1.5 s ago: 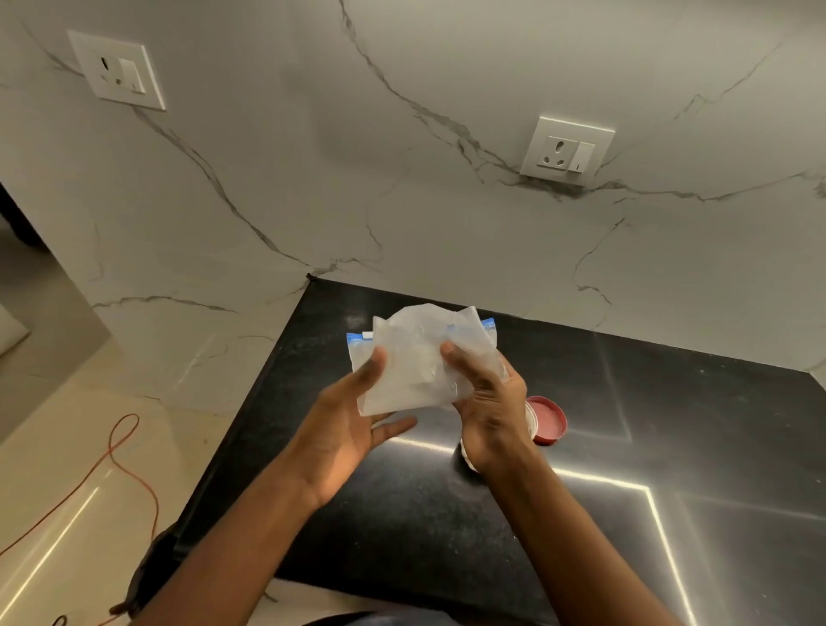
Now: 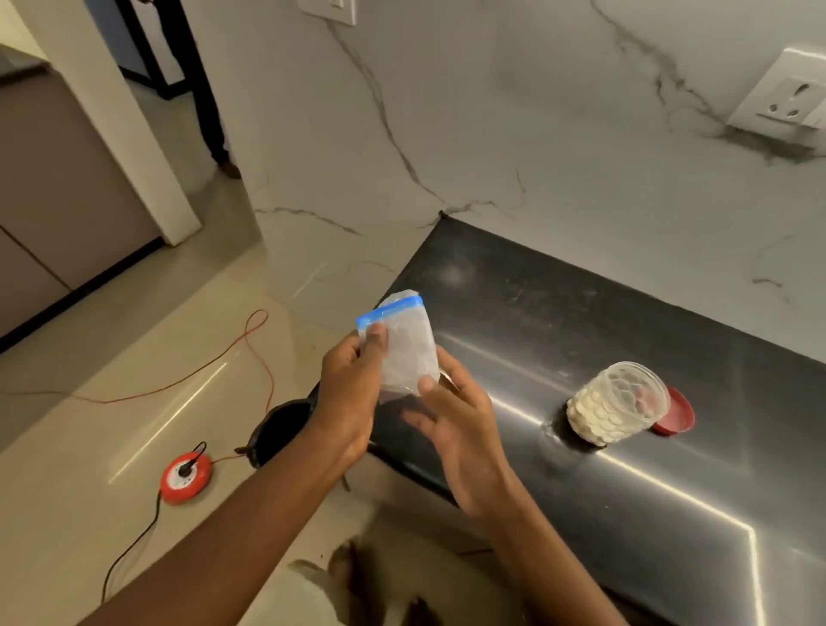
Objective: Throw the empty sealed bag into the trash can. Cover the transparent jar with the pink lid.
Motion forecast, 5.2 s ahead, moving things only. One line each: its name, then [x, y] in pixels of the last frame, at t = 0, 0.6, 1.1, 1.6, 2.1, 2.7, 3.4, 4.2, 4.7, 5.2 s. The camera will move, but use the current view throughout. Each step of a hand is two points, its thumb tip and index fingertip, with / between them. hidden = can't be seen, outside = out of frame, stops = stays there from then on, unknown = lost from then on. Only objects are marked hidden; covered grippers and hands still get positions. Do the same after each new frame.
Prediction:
clear zip bag with blue seal: [401, 345] [234, 390] [281, 435] [236, 417] hidden hidden hidden hidden hidden hidden
pink jar lid: [674, 412] [674, 412] [674, 412] [674, 412] [674, 412] [674, 412] [667, 388] [651, 380] [635, 382] [633, 379]
transparent jar with white contents: [616, 404] [616, 404] [616, 404] [616, 404] [616, 404] [616, 404] [608, 398] [590, 408] stops
left hand: [378, 322]/[391, 328] [231, 404]/[223, 398] [242, 437]/[239, 435] [219, 417]/[220, 413] [238, 365]/[241, 362] [566, 408]/[553, 366] [658, 432]/[630, 369] [664, 431]/[627, 367] [661, 437]/[629, 363] [658, 435]/[625, 364]
right hand: [412, 382]/[414, 345] [262, 402]/[268, 392] [295, 448]/[299, 440] [259, 430]/[255, 430] [252, 412]/[249, 408] [599, 439]/[602, 443] [645, 398]/[664, 362] [630, 395]/[646, 359] [627, 403]/[621, 349] [629, 399]/[620, 352]

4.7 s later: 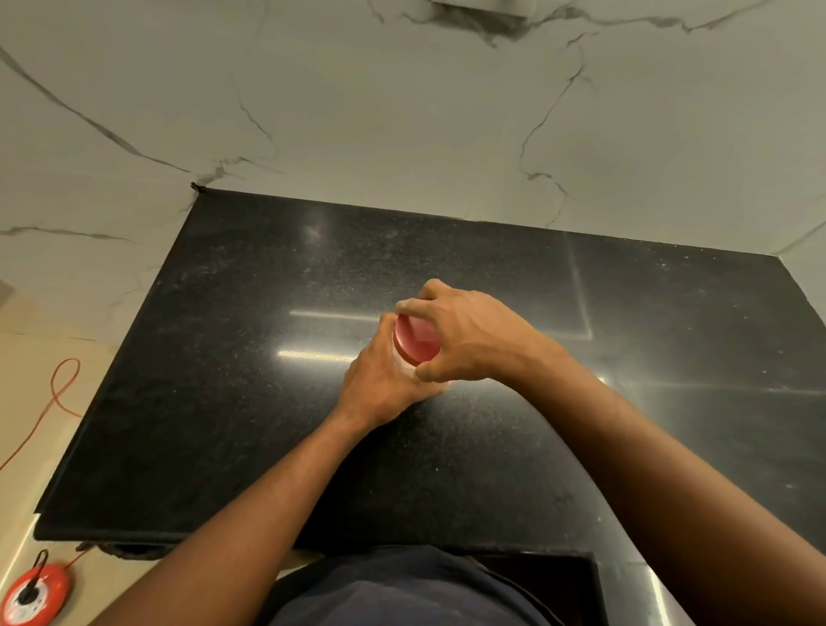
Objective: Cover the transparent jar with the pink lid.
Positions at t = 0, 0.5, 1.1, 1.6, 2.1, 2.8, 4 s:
transparent jar with white contents: [408, 364] [411, 361] [422, 370] [419, 370] [426, 370] [423, 372] [429, 364]
right hand: [411, 366]/[398, 305] [411, 361]/[396, 309] [390, 352]/[412, 318] [406, 366]/[410, 320] [398, 355]/[428, 325] [424, 372]/[394, 320] [409, 390]/[444, 298]

